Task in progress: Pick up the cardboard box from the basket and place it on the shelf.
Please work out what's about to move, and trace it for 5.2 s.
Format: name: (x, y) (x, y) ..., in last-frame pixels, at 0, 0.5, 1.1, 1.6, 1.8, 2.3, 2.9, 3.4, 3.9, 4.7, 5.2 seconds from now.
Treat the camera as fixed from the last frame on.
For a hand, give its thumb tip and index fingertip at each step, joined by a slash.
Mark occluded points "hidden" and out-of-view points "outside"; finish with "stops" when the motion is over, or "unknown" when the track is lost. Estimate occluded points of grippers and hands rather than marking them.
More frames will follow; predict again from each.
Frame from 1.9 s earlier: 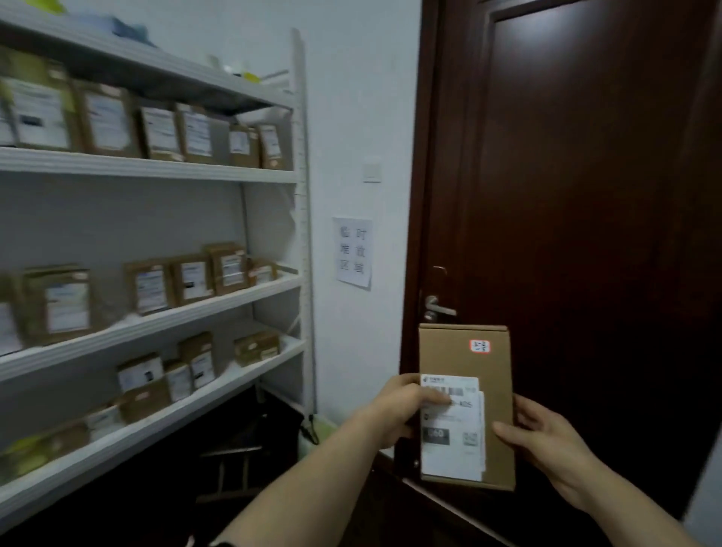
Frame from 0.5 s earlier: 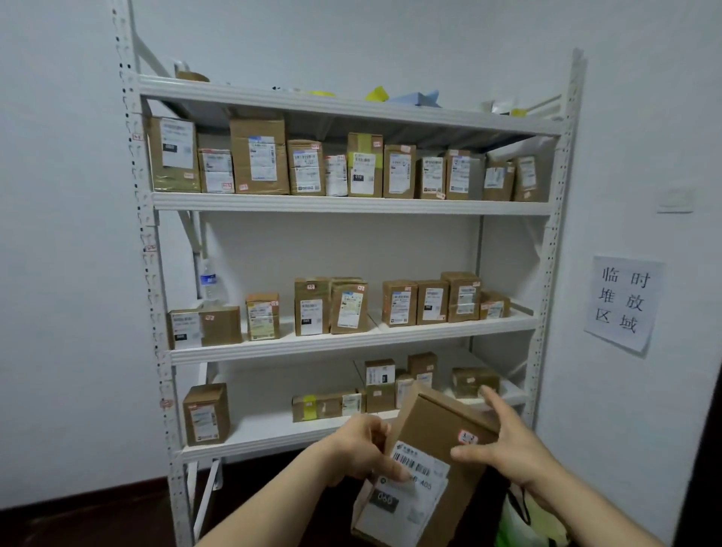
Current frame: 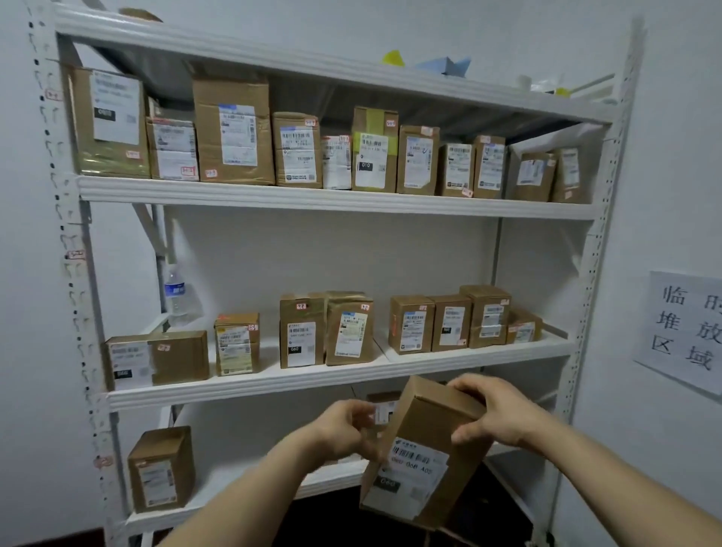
tall brown cardboard box with white label: (426, 453) (410, 367) (400, 327) (388, 327) (389, 325) (380, 327) (375, 324) (374, 324) (373, 325) (373, 325) hidden
left hand: (380, 462)/(387, 424) (345, 337)/(350, 319) (350, 314)/(358, 284) (348, 310)/(354, 294) (344, 312)/(350, 294) (336, 314)/(342, 295) (333, 310)/(339, 295) (340, 312)/(343, 286) (352, 311)/(352, 279) (529, 438)/(537, 413) unknown
right hand: (449, 438)/(440, 393) (428, 345)/(412, 321) (415, 310)/(400, 291) (401, 309)/(384, 293) (398, 308)/(381, 292) (388, 307)/(372, 292) (381, 308)/(368, 290) (378, 308)/(367, 287) (370, 301)/(373, 271) (573, 459)/(593, 459) unknown

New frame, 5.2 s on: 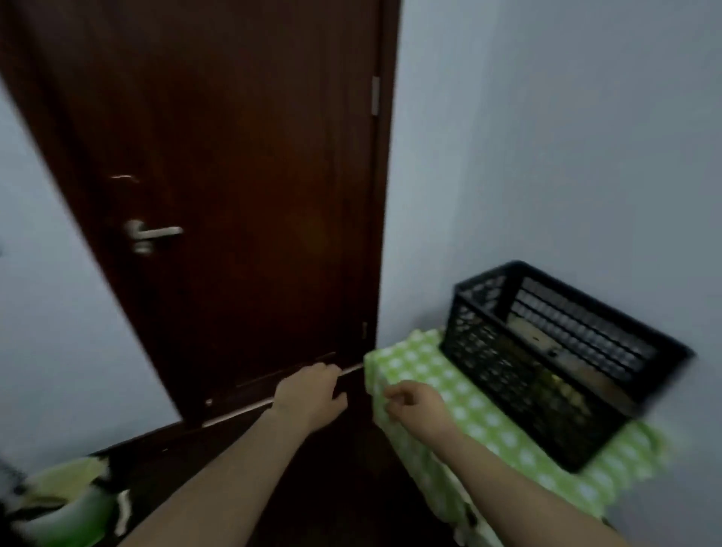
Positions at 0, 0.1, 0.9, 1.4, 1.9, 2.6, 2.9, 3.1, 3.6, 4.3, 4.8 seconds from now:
cardboard box with yellow tape: (555, 395) (555, 395) (555, 395) (574, 392) (522, 264) (420, 291) (405, 226) (411, 212) (403, 227) (335, 287) outside
left hand: (349, 387)/(342, 365) (427, 384)/(415, 365) (547, 309)/(543, 306) (547, 311)/(541, 307) (528, 258)/(502, 259) (434, 279)/(424, 239) (403, 216)/(333, 166) (428, 238)/(372, 239) (423, 255)/(399, 237) (358, 323)/(314, 310) outside
right hand: (394, 412)/(385, 403) (473, 405)/(463, 397) (587, 356)/(589, 359) (569, 375)/(577, 377) (563, 255)/(557, 259) (467, 280)/(429, 220) (452, 248)/(435, 222) (460, 244)/(434, 222) (450, 261)/(425, 234) (386, 309)/(354, 279) outside/(99, 518)

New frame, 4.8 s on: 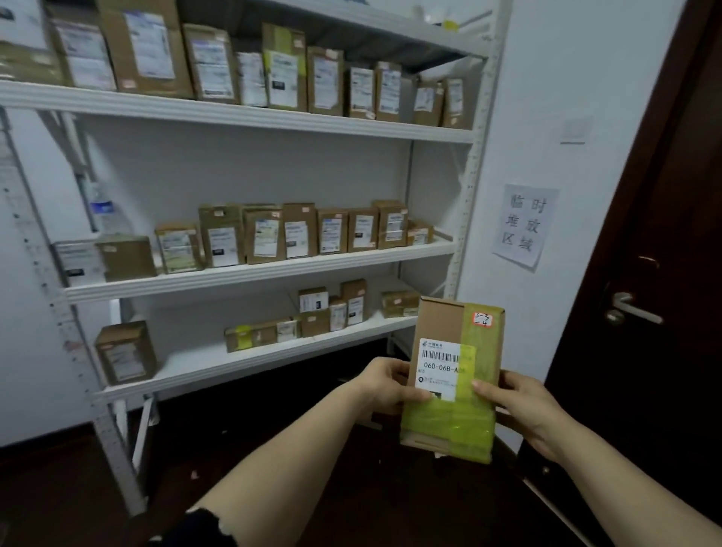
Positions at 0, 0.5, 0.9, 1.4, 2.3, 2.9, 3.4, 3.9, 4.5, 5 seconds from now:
cardboard box with yellow tape: (453, 378) (335, 346) (303, 347) (291, 365) (301, 372) (218, 329) (191, 322) (191, 335) (203, 335) (214, 331)
left hand: (432, 397)/(422, 376) (316, 363)/(315, 352) (287, 362)/(284, 355) (283, 356)/(270, 365) (294, 368)/(283, 370) (209, 343)/(193, 327) (187, 334)/(169, 322) (188, 348)/(175, 343) (205, 352)/(195, 347) (216, 347)/(208, 344)
right hand: (468, 386)/(471, 376) (353, 325)/(351, 331) (314, 327)/(316, 331) (299, 348)/(304, 349) (312, 345)/(319, 326) (225, 328)/(224, 309) (199, 322)/(197, 307) (207, 326)/(206, 308) (249, 337)/(244, 327) (259, 334)/(254, 323)

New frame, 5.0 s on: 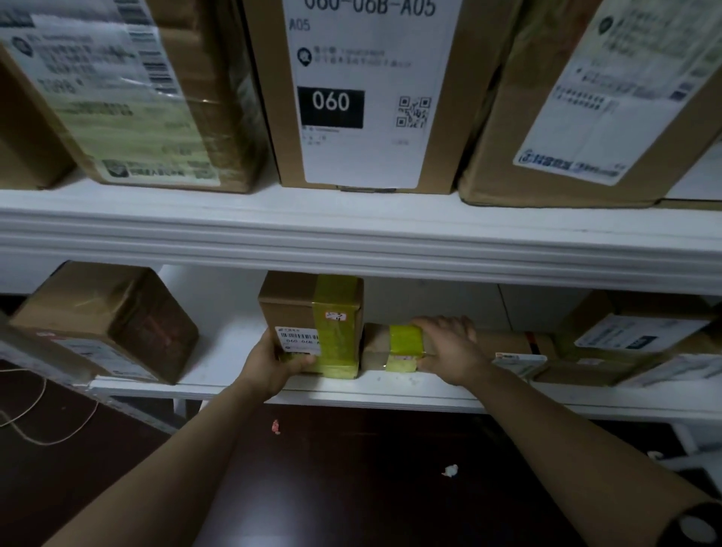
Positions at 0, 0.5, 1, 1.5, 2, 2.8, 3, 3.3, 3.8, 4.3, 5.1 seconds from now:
left hand: (311, 364)/(297, 340) (342, 445)/(316, 389) outside unknown
right hand: (414, 357)/(410, 315) (441, 420)/(448, 341) unknown

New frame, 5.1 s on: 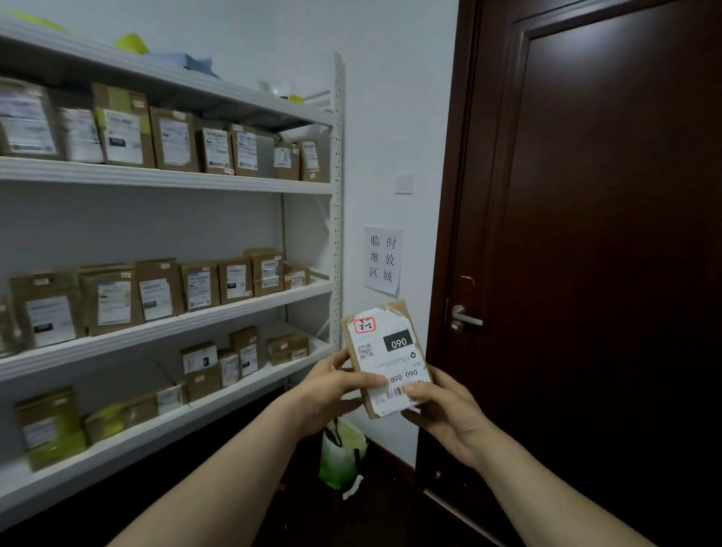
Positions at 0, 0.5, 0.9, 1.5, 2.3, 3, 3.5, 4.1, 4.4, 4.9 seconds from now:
small cardboard box with white label: (387, 358) (396, 374) (373, 324) (369, 323) (305, 412) (287, 438) (272, 462) (252, 486) (220, 474) (142, 461)
left hand: (389, 388)/(376, 356) (373, 381)/(352, 330) (368, 348)/(367, 340) (355, 385)/(359, 338) (297, 474)/(299, 433) (280, 498)/(278, 459) (270, 510)/(271, 490) (255, 525)/(251, 516) (217, 529)/(222, 503) (123, 519)/(135, 479)
right hand: (400, 398)/(401, 370) (410, 352)/(409, 303) (386, 363)/(403, 325) (391, 372)/(379, 338) (335, 456)/(317, 428) (319, 479)/(299, 456) (291, 478)/(293, 478) (273, 509)/(270, 501) (251, 506)/(242, 492) (169, 462)/(175, 446)

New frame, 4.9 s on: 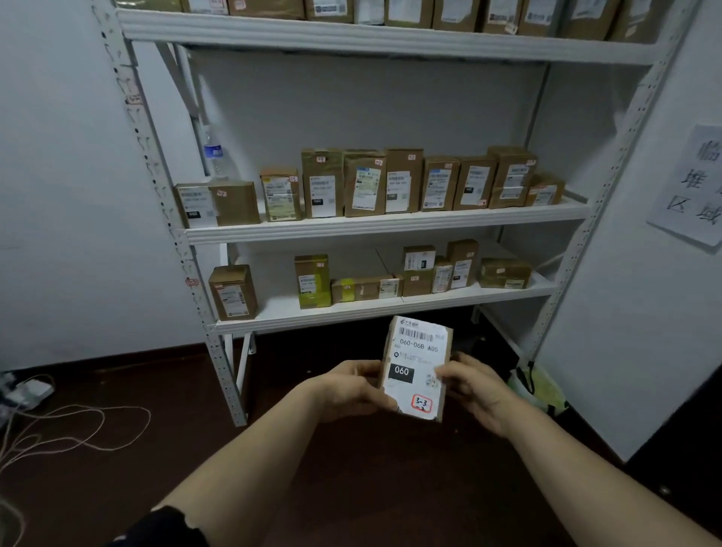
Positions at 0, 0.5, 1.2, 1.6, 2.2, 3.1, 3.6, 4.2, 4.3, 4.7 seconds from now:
small cardboard box with white label: (415, 368) (307, 320) (260, 274) (249, 281) (250, 280) (252, 263) hidden hidden hidden hidden
left hand: (392, 411)/(396, 373) (297, 360)/(298, 335) (223, 283)/(226, 267) (225, 288)/(229, 263) (222, 273)/(228, 262) (285, 278)/(293, 263) (383, 334)/(395, 325) outside unknown
right hand: (431, 375)/(431, 357) (326, 331)/(324, 309) (269, 289)/(270, 267) (262, 297)/(257, 276) (266, 296)/(254, 274) (315, 280)/(325, 262) (409, 360)/(438, 358) unknown

